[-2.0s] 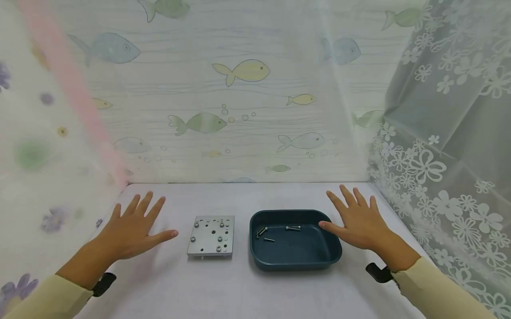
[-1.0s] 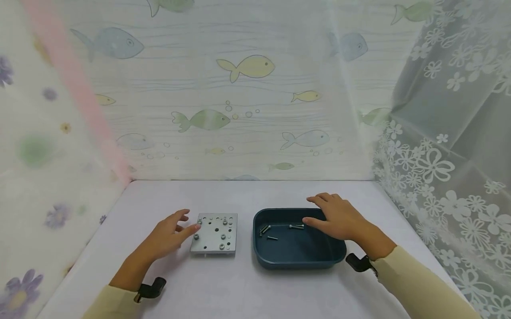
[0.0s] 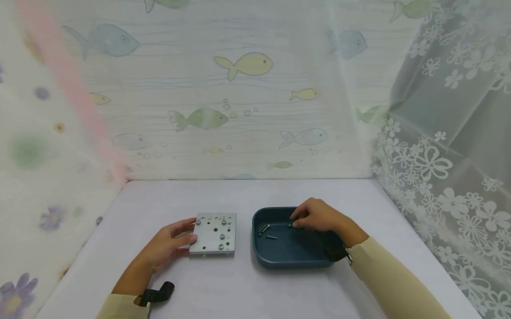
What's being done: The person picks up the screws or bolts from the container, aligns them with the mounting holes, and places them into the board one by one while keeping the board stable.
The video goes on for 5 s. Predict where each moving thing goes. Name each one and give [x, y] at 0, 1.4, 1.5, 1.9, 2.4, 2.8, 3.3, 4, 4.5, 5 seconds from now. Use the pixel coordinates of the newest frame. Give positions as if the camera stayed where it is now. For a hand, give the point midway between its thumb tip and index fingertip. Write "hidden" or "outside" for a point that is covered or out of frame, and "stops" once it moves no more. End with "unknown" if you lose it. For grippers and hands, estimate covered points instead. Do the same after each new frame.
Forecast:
silver bolt: [291, 225] [289, 227] [289, 226] [288, 224] [279, 218] [268, 216] [251, 223] [232, 236] [228, 240] [228, 241]
right hand: [290, 222] [287, 227] [286, 226] [283, 219] [275, 211] [265, 214] [250, 221] [231, 235] [227, 237] [226, 240]

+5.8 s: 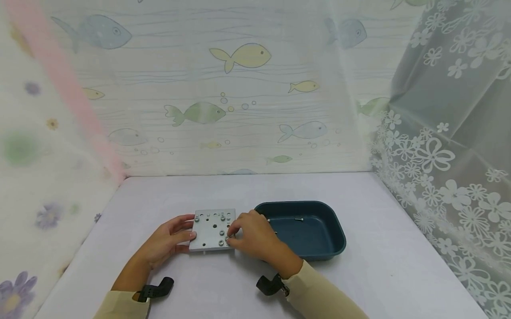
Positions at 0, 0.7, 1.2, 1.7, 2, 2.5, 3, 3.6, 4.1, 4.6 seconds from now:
silver bolt: [265, 225] [265, 225] [265, 225] [265, 225] [265, 225] [265, 225] [266, 224] [267, 225] [266, 222] [263, 213]
right hand: [225, 239] [232, 229] [245, 223] [259, 220] [264, 220] [268, 223] [269, 224] [270, 225] [268, 221] [264, 213]

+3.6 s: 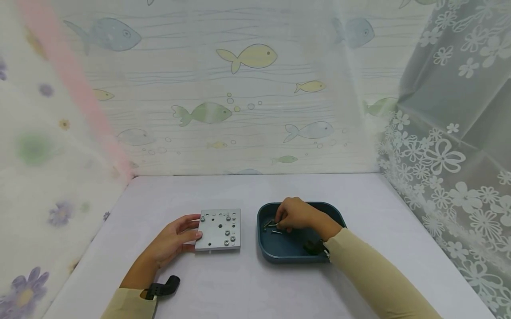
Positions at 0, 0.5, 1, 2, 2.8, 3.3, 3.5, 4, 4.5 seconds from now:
silver bolt: [272, 225] [271, 222] [268, 213] [241, 206] [225, 216] [220, 221] stops
right hand: [275, 225] [274, 221] [269, 213] [242, 204] [223, 213] [218, 218] [217, 220] [216, 222] [216, 224]

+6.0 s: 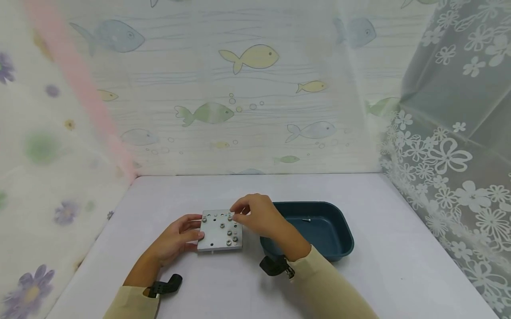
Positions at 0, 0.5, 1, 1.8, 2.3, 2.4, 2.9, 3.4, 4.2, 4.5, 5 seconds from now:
slim silver screw: [291, 233] [291, 233] [291, 233] [287, 222] [291, 226] [291, 226] [290, 228] [289, 229] [285, 224] [281, 217] [272, 204]
right hand: [230, 215] [252, 211] [267, 211] [282, 218] [285, 222] [285, 223] [285, 228] [285, 227] [284, 223] [281, 216] [271, 205]

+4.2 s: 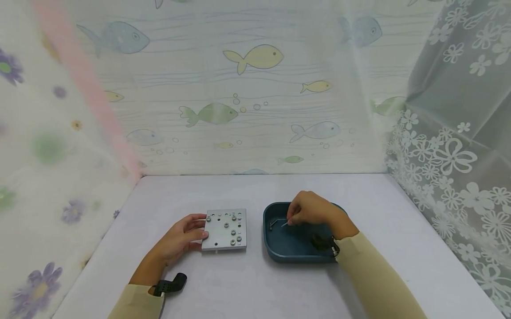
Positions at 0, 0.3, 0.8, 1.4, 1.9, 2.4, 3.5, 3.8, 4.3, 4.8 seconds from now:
slim silver screw: [285, 224] [281, 218] [272, 205] [264, 207] [250, 216] [235, 225] [218, 239] [218, 241] stops
right hand: [287, 223] [283, 217] [274, 205] [265, 207] [252, 215] [237, 225] [219, 238] [217, 239] [213, 242] [211, 243]

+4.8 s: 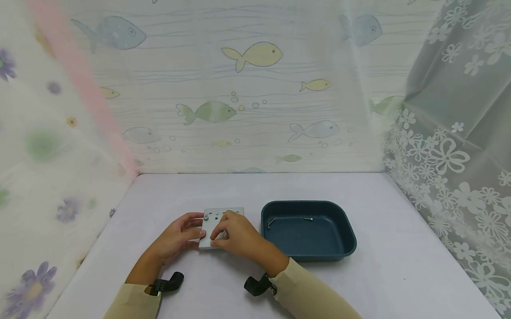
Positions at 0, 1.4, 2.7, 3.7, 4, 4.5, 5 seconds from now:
right hand: [209, 243] [210, 240] [270, 217] [305, 218] [308, 221] [307, 224] [305, 218]

